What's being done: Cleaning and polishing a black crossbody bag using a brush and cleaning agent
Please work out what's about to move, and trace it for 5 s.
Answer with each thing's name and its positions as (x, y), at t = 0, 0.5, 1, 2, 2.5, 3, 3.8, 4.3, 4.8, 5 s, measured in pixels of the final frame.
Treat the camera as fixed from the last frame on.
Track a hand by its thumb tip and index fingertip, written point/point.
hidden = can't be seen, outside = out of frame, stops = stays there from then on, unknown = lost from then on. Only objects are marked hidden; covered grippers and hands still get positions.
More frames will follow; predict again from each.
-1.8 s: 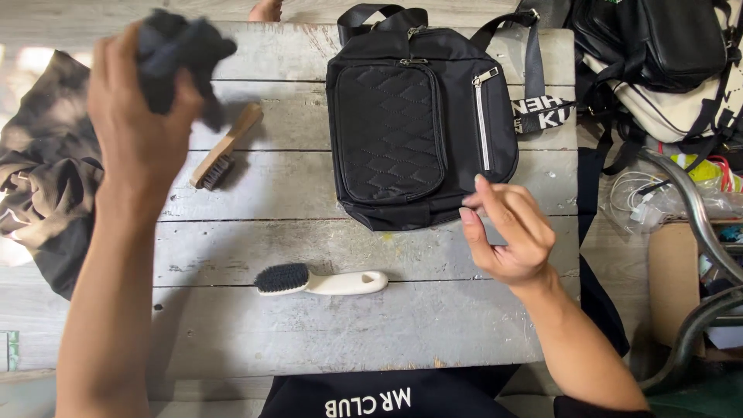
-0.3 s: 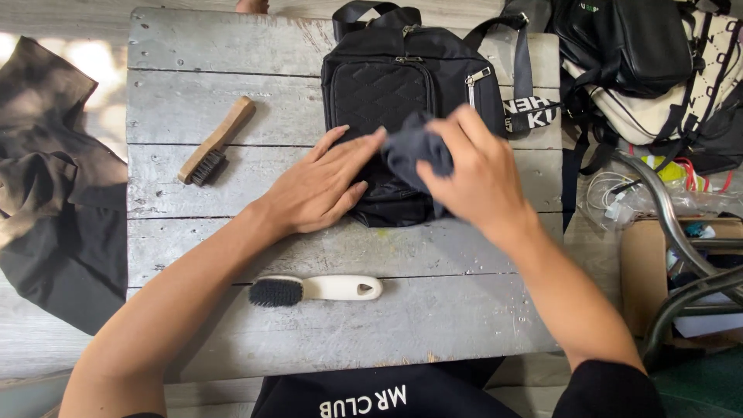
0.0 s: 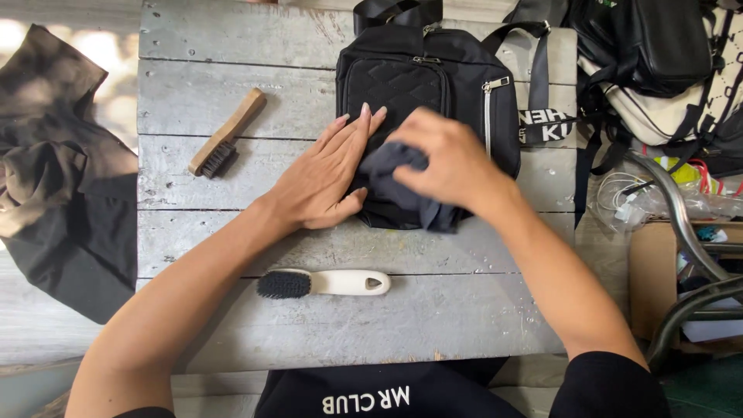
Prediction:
black quilted nylon bag: (426, 116) (426, 116) (426, 116) (436, 119) (521, 19) (462, 113) (457, 116) (467, 117) (464, 116) (461, 114)
dark blue-grey cloth: (403, 180) (383, 165) (193, 48) (213, 74) (215, 73) (204, 70) stops
left hand: (366, 194)/(374, 113) (359, 167)/(371, 112) (178, 69)/(209, 32) (231, 60)/(220, 26) (235, 60)/(220, 26) (226, 47)/(229, 31) (319, 179)/(292, 162) (415, 182)/(411, 167) (409, 243)/(436, 198) (399, 216)/(408, 223)
right hand: (395, 171)/(391, 145) (376, 184)/(375, 122) (510, 147)/(549, 123) (515, 131)/(533, 96) (460, 67)/(473, 72) (420, 228)/(404, 216) (519, 204)/(523, 196) (506, 175)/(523, 129) (552, 204)/(551, 200) (535, 166)/(540, 104)

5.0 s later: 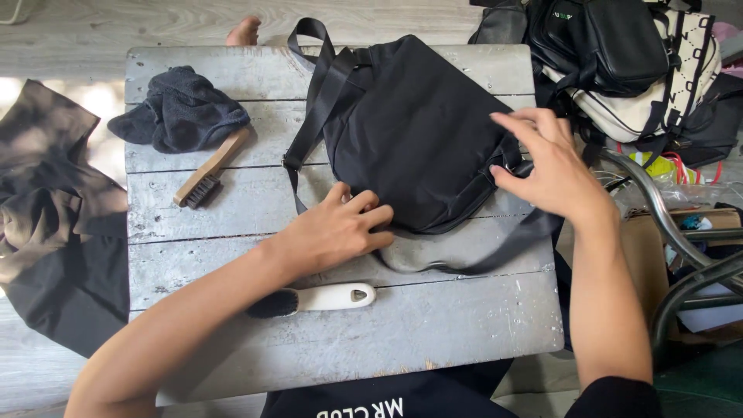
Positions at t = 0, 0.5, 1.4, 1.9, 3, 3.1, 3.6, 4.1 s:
black quilted nylon bag: (418, 132) (411, 115) (405, 125) (403, 128) (396, 167) stops
white plastic brush with black bristles: (311, 298) (311, 298) (331, 317) (464, 158) (385, 137) (369, 189) (375, 187) (393, 176)
left hand: (373, 231)/(382, 237) (305, 198)/(315, 200) (298, 339)/(298, 312) (350, 179)/(336, 121) (334, 248)/(313, 137) stops
right hand: (495, 173)/(493, 116) (476, 171)/(480, 146) (433, 225)/(437, 197) (473, 185)/(482, 184) (377, 150)/(360, 124) (368, 198)/(344, 185) (370, 200)/(349, 187) (388, 188)/(374, 169)

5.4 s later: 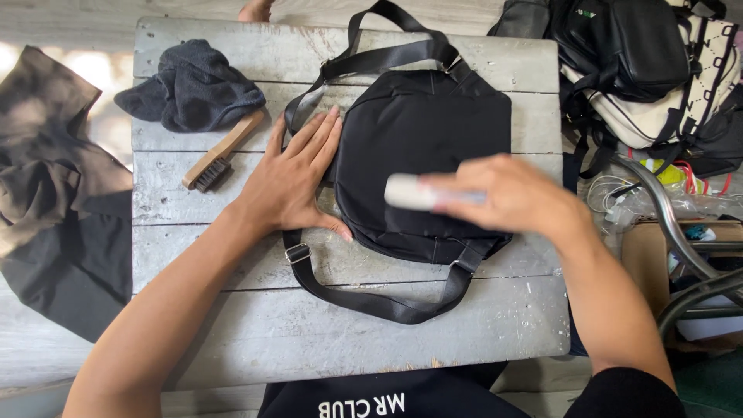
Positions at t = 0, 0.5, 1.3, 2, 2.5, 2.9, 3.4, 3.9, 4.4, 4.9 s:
white plastic brush with black bristles: (442, 195) (445, 177) (433, 227) (493, 202) (454, 228) (438, 226) (511, 230) (450, 187) (393, 209) (441, 219)
right hand: (439, 210)/(424, 190) (438, 184)/(443, 167) (432, 235)/(412, 218) (491, 220)/(480, 183) (453, 241)/(433, 221) (439, 240)/(415, 220) (513, 242)/(483, 218) (452, 202)/(430, 182) (387, 223)/(372, 195) (442, 229)/(419, 208)

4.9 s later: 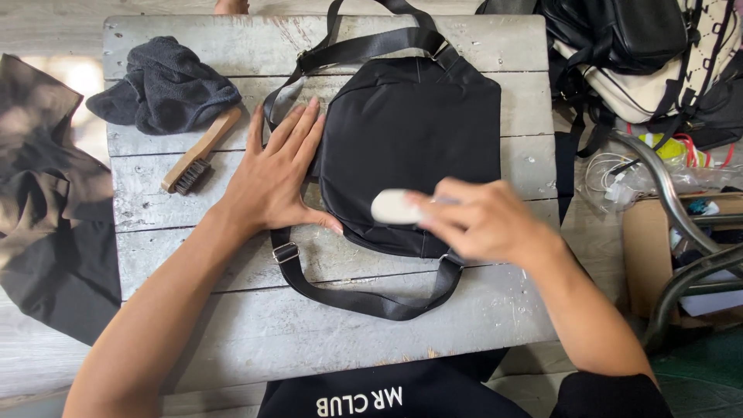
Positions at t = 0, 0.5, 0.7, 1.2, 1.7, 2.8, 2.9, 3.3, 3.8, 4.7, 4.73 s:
white plastic brush with black bristles: (427, 209) (421, 181) (416, 123) (375, 179) (392, 191) (390, 125) (382, 164) (390, 138) (418, 155) (425, 183) (441, 161)
right hand: (428, 219)/(404, 199) (418, 189)/(387, 166) (404, 134)/(403, 120) (364, 190)/(347, 174) (381, 203)/(370, 193) (383, 141)/(369, 118) (375, 171)/(351, 150) (378, 149)/(367, 109) (407, 164)/(399, 126) (412, 196)/(396, 160) (432, 175)/(422, 145)

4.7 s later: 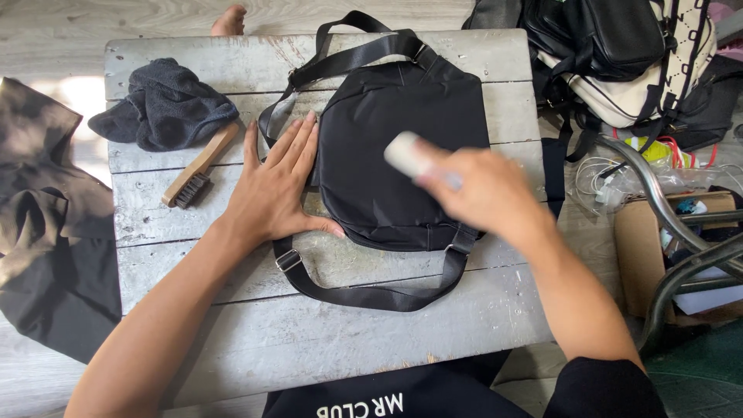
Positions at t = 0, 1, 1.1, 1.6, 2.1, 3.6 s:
black quilted nylon bag: (405, 154) (406, 157) (405, 159) (410, 181) (408, 183) (400, 188)
white plastic brush with black bristles: (432, 168) (507, 167) (490, 191) (442, 216) (400, 198) (460, 189)
left hand: (344, 239)/(318, 125) (340, 219)/(322, 125) (344, 187)/(322, 123) (343, 191)/(333, 129) (328, 174)/(331, 132) (320, 161)/(334, 135)
right hand: (424, 181)/(414, 153) (495, 178)/(489, 148) (482, 204)/(465, 164) (436, 232)/(416, 204) (389, 208)/(368, 189) (446, 201)/(444, 161)

